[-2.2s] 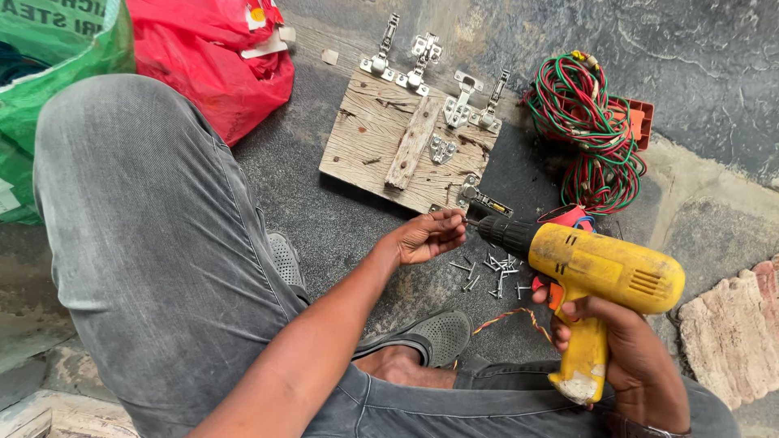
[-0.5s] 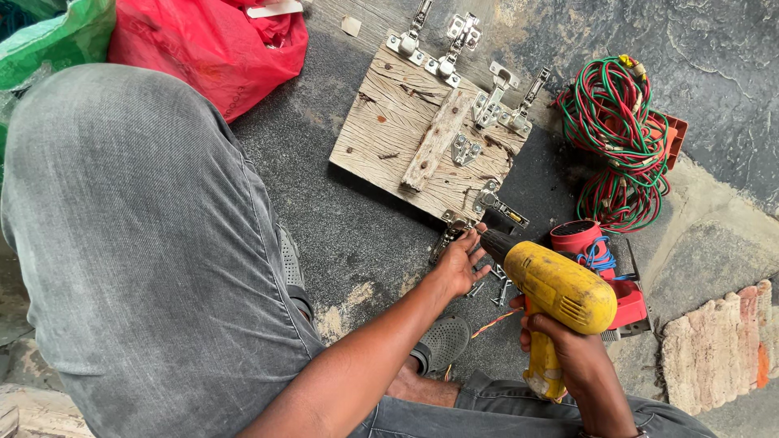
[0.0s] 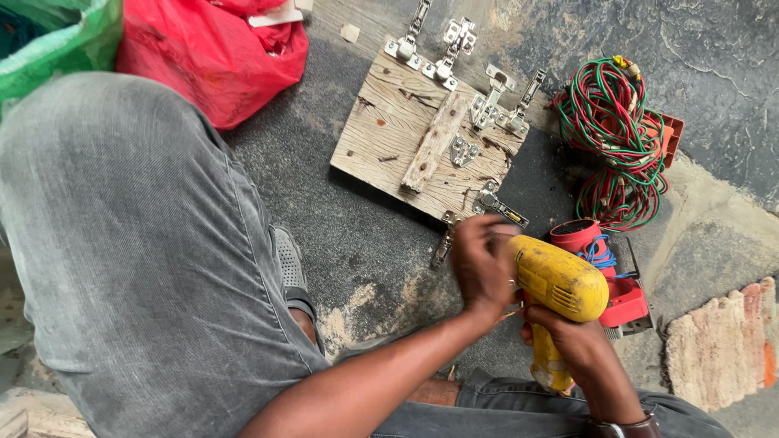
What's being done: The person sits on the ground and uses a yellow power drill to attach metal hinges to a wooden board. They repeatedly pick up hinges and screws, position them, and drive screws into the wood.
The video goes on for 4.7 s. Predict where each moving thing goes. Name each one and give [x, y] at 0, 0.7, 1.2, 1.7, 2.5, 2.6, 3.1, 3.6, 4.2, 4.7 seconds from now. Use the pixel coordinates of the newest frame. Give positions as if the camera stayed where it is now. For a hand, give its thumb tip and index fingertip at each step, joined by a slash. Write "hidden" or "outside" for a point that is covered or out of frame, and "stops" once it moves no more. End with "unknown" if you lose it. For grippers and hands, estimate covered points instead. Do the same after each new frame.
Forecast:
yellow power drill: [554, 282] [562, 284] [564, 286] [568, 268] [565, 267] [565, 267] [549, 256] [546, 254] [548, 246] [614, 251]
left hand: [512, 233]/[503, 227] [606, 291]/[584, 272] [605, 289]/[586, 270] [611, 271]/[594, 256] [461, 241]/[447, 232] [454, 249]/[431, 238] [452, 247]/[445, 243] [457, 254]/[445, 230] [455, 253]/[456, 158] [464, 246]/[472, 233]
right hand: [528, 311]/[523, 295] [528, 298]/[534, 302] [528, 301]/[534, 300] [536, 295]/[542, 289] [540, 296]/[528, 281] [540, 293]/[528, 278] [533, 295]/[524, 274] [532, 290]/[529, 271] [531, 283]/[531, 266] [582, 287]/[578, 271]

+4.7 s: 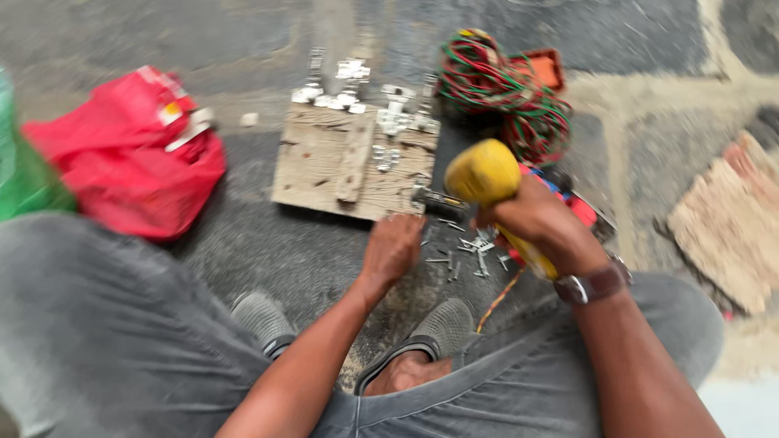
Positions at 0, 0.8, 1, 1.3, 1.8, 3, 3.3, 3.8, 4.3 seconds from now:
yellow power drill: [487, 180] [564, 143] [500, 159] [444, 182] [480, 163] [492, 140] [481, 167] [462, 192] [402, 283]
small metal screw: hidden hidden hidden hidden hidden hidden [400, 225] [377, 199] [408, 213]
left hand: [417, 240]/[418, 225] [471, 277]/[474, 270] [480, 281]/[480, 266] [480, 278]/[476, 267] [475, 266]/[467, 267] [458, 266]/[464, 263] [394, 220]/[399, 218] [366, 196]/[375, 194] [403, 208]/[412, 209]
right hand: [477, 223]/[475, 212] [521, 180]/[528, 174] [503, 196]/[521, 167] [478, 211]/[498, 152] [497, 201]/[511, 177] [488, 188]/[498, 180] [471, 207]/[465, 186] [453, 236]/[440, 224] [415, 309]/[417, 254]

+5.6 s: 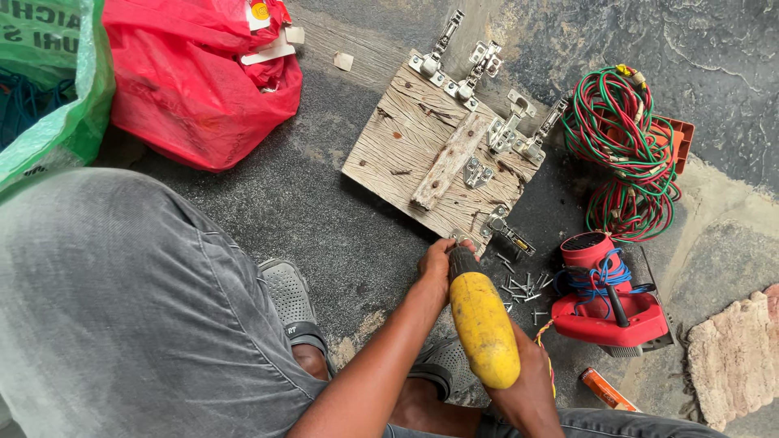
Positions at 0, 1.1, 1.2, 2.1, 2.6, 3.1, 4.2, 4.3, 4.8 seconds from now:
yellow power drill: [482, 324] [537, 285] [530, 287] [527, 281] [528, 263] [534, 277] [540, 275] [541, 273] [527, 264]
left hand: [453, 237]/[466, 242] [591, 297]/[564, 293] [588, 297]/[562, 293] [578, 282]/[554, 284] [558, 248]/[544, 251] [559, 257]/[547, 258] [577, 235]/[568, 260] [569, 230]/[562, 255] [453, 242]/[460, 233]
right hand: [477, 355]/[488, 313] [521, 300]/[523, 296] [522, 298]/[526, 293] [529, 303]/[538, 309] [511, 292]/[519, 276] [502, 307]/[505, 288] [497, 304]/[497, 287] [499, 305]/[498, 285] [506, 310]/[502, 286]

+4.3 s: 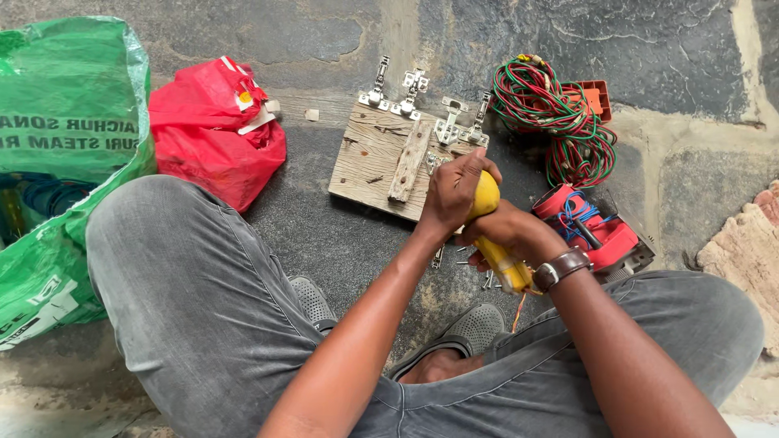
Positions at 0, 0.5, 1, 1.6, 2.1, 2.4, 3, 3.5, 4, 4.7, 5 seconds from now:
yellow power drill: [482, 201] [471, 200] [516, 181] [534, 185] [506, 207] [499, 195] [523, 173] [479, 179] [477, 191] [486, 203] [490, 207]
red plastic bag: [219, 131] [219, 131] [219, 131] [219, 131] [219, 131] [219, 131] [219, 131] [219, 131] [248, 118] [249, 126] [255, 115]
small red and white cardboard box: [248, 99] [248, 99] [248, 99] [248, 99] [248, 99] [248, 99] [248, 99] [248, 99] [248, 99] [271, 87] [267, 45]
wooden board with hinges: [403, 164] [403, 164] [403, 164] [403, 164] [408, 163] [405, 167] [422, 173] [436, 152] stops
left hand: [477, 154]/[491, 181] [432, 222]/[437, 213] [435, 214]/[431, 216] [426, 208]/[427, 209] [408, 177]/[377, 188] [404, 179]/[374, 193] [403, 222]/[399, 228] [411, 276]/[406, 252] [264, 101]/[263, 88] [212, 133]/[205, 102] [230, 73]/[171, 35]
right hand: [463, 240]/[461, 228] [465, 238]/[463, 227] [499, 225]/[498, 212] [515, 226]/[515, 216] [496, 238]/[495, 236] [487, 226]/[486, 229] [512, 209]/[508, 211] [477, 209]/[482, 214] [470, 225]/[474, 218] [473, 238]/[472, 221] [477, 240]/[479, 225]

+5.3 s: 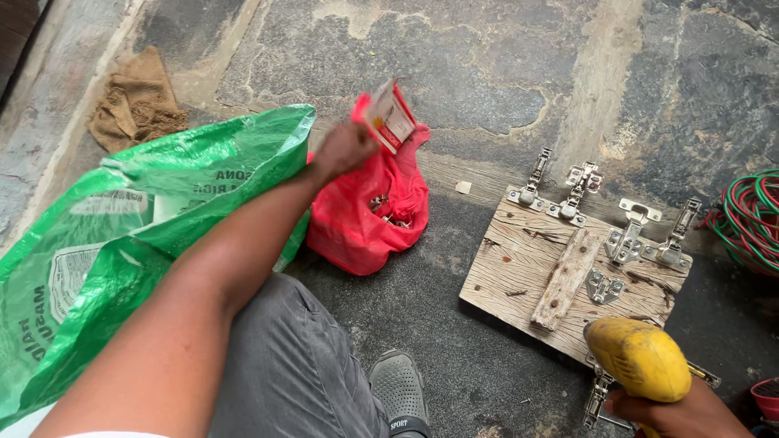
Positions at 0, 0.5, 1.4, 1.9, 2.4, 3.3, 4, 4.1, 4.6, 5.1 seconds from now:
yellow power drill: [637, 360] [632, 363] [645, 355] [652, 320] [642, 326] [642, 328] [636, 331] [640, 324] [754, 410] [705, 399]
red plastic bag: [369, 204] [365, 204] [363, 203] [347, 213] stops
small red and white cardboard box: [389, 117] [412, 159] stops
metal cabinet hinge: hidden hidden hidden [480, 210] [549, 263] stops
left hand: [375, 146]/[365, 149] [367, 174]/[368, 172] [371, 193]/[366, 177] [475, 203]/[486, 189] [558, 254]/[564, 251] [554, 289]/[542, 253] [526, 385]/[522, 384] [534, 385]/[530, 380] [548, 296]/[553, 287] [538, 267]/[552, 281]
right hand: [609, 407]/[616, 379] [604, 409]/[610, 387] [606, 398]/[620, 376] [626, 364]/[618, 352] [615, 376]/[616, 355] [617, 382]/[615, 360] [620, 374]/[614, 363] [623, 370]/[615, 359] outside/[664, 392] outside/[635, 393]

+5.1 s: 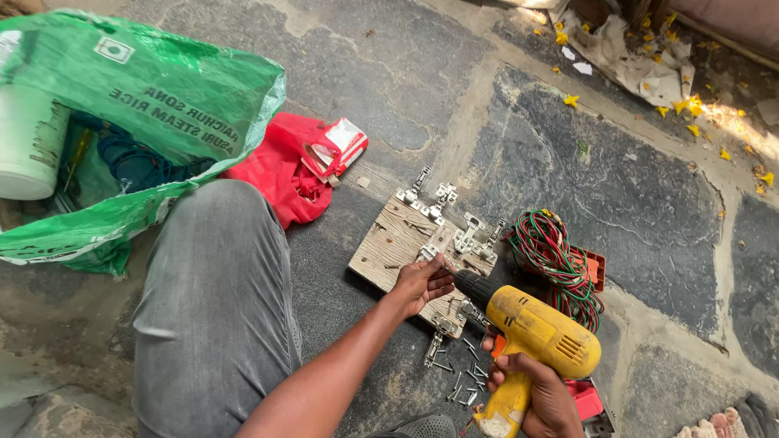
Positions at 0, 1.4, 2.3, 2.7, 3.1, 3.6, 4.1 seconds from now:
yellow power drill: [536, 335] [514, 288] [496, 279] [500, 277] [498, 274] [490, 250] [486, 245]
left hand: [440, 256]/[445, 268] [442, 261]/[452, 258] [439, 258]/[450, 256] [440, 257]/[451, 256] [442, 258]/[452, 255] [427, 232]/[428, 238] [516, 210]/[501, 222]
right hand: [505, 362]/[497, 336] [489, 314]/[489, 295] [474, 303]/[477, 293] [474, 301]/[477, 290] [475, 300]/[476, 288] [474, 281]/[471, 274] [469, 275]/[475, 273]

